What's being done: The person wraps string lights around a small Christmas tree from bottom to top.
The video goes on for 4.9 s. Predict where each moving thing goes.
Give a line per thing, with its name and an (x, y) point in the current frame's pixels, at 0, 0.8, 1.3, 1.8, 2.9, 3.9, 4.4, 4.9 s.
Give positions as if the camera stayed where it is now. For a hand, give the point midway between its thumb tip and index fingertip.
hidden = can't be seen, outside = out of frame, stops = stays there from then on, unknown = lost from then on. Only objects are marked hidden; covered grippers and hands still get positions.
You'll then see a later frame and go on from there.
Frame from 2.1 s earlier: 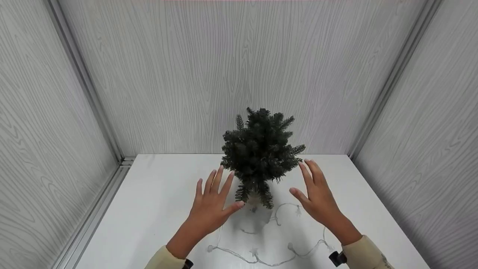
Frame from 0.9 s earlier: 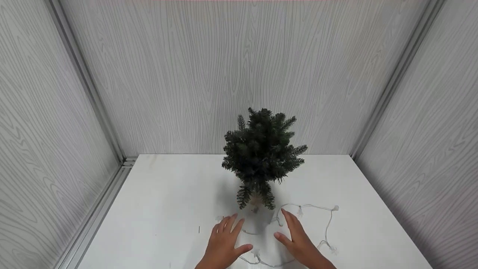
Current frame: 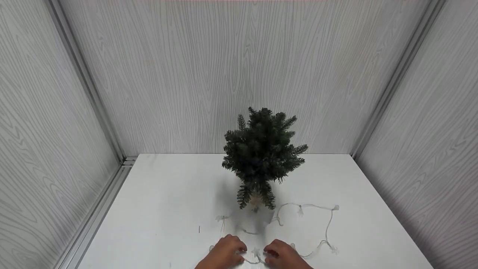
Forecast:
white string lights: (258, 258) (262, 252) (262, 243) (268, 239) (280, 224) (290, 204) (298, 200) (301, 197)
left hand: (241, 253) (248, 250) (247, 243) (241, 241) (228, 223) (223, 188) (226, 185) (233, 184)
right hand: (260, 251) (253, 248) (259, 242) (266, 237) (283, 222) (302, 206) (315, 198) (326, 191)

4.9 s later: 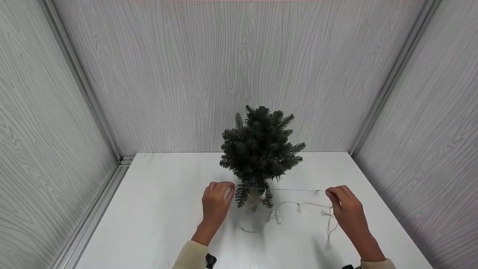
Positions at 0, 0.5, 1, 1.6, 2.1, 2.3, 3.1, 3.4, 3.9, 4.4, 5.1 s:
white string lights: (299, 196) (300, 194) (301, 193) (305, 193) (309, 196) (312, 197) (315, 199) (317, 199) (321, 197) (323, 197) (330, 197)
left hand: (231, 183) (236, 184) (240, 190) (263, 191) (303, 183) (309, 182) (311, 186) (310, 183) (311, 179) (309, 175) (309, 173)
right hand: (323, 189) (329, 180) (328, 175) (318, 179) (313, 183) (313, 185) (313, 188) (319, 190) (325, 196) (333, 200) (355, 199)

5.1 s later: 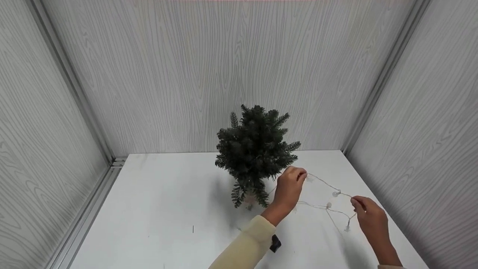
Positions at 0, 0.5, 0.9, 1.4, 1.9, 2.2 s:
white string lights: (325, 194) (331, 192) (328, 189) (324, 185) (318, 180) (311, 173)
left hand: (305, 171) (307, 171) (316, 162) (329, 154) (321, 138) (315, 129)
right hand: (349, 196) (351, 177) (343, 162) (329, 154) (321, 155) (316, 159)

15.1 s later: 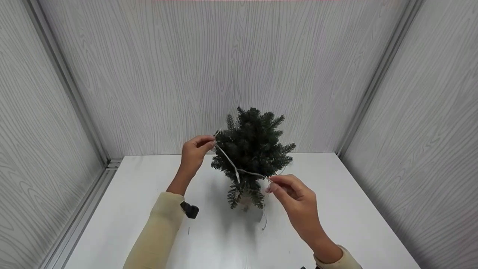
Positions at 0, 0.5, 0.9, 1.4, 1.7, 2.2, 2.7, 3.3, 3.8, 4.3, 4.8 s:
white string lights: (246, 172) (250, 174) (252, 177) (258, 177) (263, 179) (270, 179) (275, 180) (277, 179) (277, 175) (282, 166) (286, 157)
left hand: (212, 137) (219, 147) (222, 151) (233, 161) (252, 170) (263, 178) (259, 177) (257, 172) (254, 165) (264, 164) (275, 153)
right hand: (269, 180) (278, 177) (281, 177) (285, 176) (285, 176) (289, 177) (303, 178) (307, 187) (314, 191) (328, 167) (318, 140)

